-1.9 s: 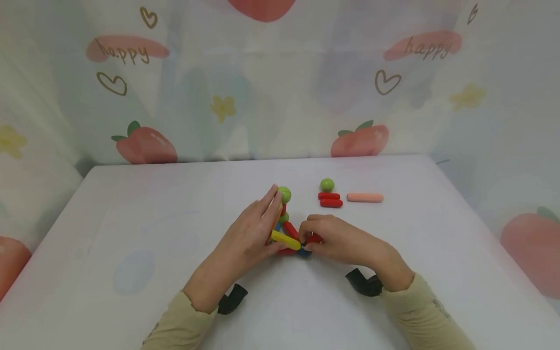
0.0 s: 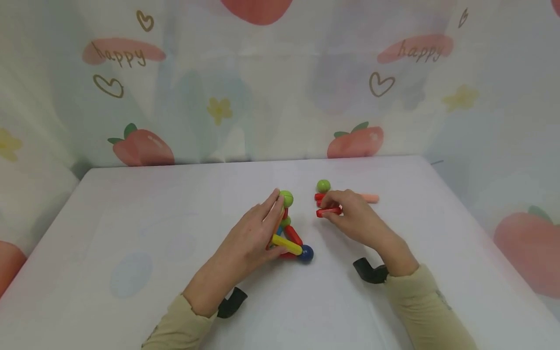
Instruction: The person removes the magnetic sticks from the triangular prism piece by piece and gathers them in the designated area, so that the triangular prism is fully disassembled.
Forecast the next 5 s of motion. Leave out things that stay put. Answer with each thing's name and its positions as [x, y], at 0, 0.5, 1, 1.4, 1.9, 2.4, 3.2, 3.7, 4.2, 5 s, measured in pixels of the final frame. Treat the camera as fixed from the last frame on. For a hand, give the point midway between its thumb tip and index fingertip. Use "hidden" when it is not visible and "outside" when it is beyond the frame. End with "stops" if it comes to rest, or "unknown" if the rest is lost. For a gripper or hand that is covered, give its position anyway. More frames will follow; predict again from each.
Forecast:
right hand: [331, 214] [335, 213] [336, 213] [338, 212] [339, 211] [322, 216] [293, 250] [294, 251] [293, 250] [295, 258]

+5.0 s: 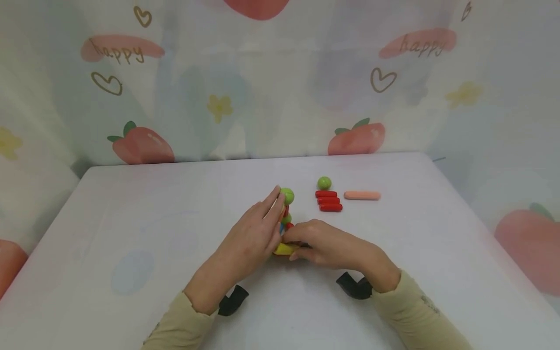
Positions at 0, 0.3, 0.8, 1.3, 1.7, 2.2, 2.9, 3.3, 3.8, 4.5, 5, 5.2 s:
magnetic stick-and-ball structure: [285, 228] [286, 230] [287, 232] [289, 234] [289, 233] [289, 233] [289, 233] [289, 233] [289, 233] [287, 235] [279, 235] [275, 237]
long yellow magnetic stick: [287, 250] [293, 247] [299, 236] [309, 219] [317, 211] [337, 204] [360, 201] stops
right hand: [296, 256] [301, 254] [311, 246] [318, 229] [327, 218] [349, 208] [371, 203] [374, 199] [372, 201] [350, 198] [310, 231] [291, 246]

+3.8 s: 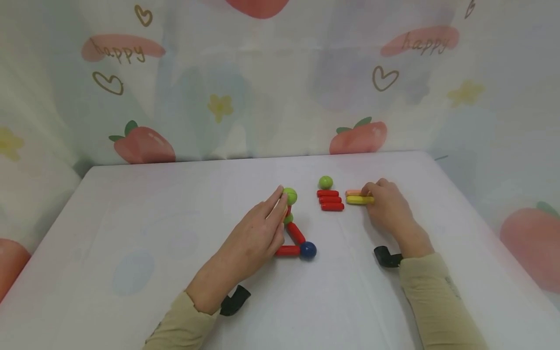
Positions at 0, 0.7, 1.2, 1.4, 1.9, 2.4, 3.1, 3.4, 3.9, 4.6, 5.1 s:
magnetic stick-and-ball structure: [291, 232] [288, 235] [280, 234] [276, 237] [276, 238] [270, 237] [274, 241] [277, 241] stops
dark red magnetic ball: hidden hidden [264, 233] [268, 237] [266, 238] [277, 249] [299, 232] [302, 228] [302, 221] stops
short lime magnetic stick: hidden [278, 211] [276, 216] [280, 217] [281, 218] [276, 220] [275, 222] [278, 224] [279, 224] [283, 229] [283, 229]
short red magnetic stick: hidden hidden [262, 245] [264, 249] [266, 253] [267, 256] [292, 246] [297, 244] [301, 235] stops
left hand: [295, 210] [298, 218] [288, 211] [286, 209] [288, 210] [285, 208] [274, 219] [284, 229] [288, 232] [294, 236] [293, 236]
right hand: [374, 200] [352, 197] [311, 231] [292, 246] [284, 250] [285, 254] [304, 241] [306, 235] [305, 228] stops

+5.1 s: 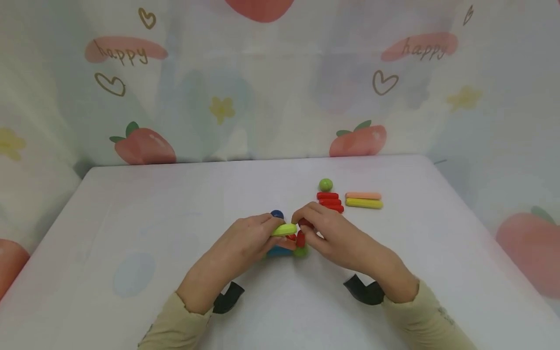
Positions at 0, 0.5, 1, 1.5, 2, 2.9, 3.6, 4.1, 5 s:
dark red magnetic ball: [305, 223] [311, 217] [325, 207] [342, 190] [347, 180] [343, 182] stops
left hand: [294, 238] [294, 238] [298, 233] [292, 231] stops
right hand: [309, 229] [314, 224] [326, 212] [344, 193] [351, 181] [346, 184] [342, 177] [333, 191] [297, 231]

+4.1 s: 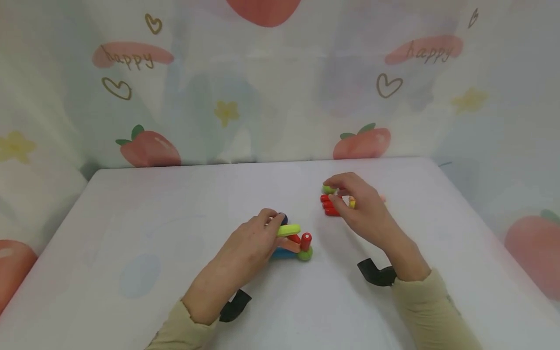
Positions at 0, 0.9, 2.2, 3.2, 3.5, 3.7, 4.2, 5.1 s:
short lime magnetic stick: [289, 229] [290, 231] [297, 225] [336, 208] [338, 217] stops
right hand: [337, 194] [301, 234] [306, 226] [343, 212] [347, 217] [347, 220] stops

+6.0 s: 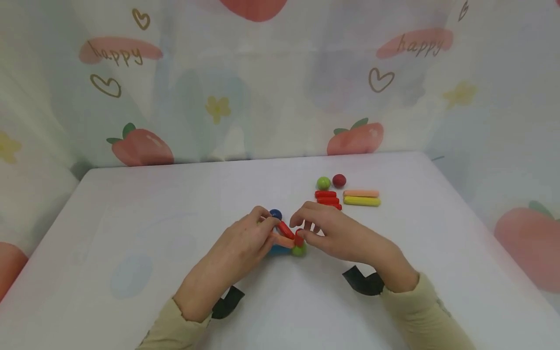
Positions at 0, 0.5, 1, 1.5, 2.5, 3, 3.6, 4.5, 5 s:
short red magnetic stick: [299, 237] [309, 236] [308, 239] [307, 239] [311, 235] [321, 222] [332, 209] [332, 213] [331, 217]
right hand: [306, 233] [313, 243] [312, 245] [311, 246] [314, 243] [323, 230] [337, 213] [340, 217] [338, 220]

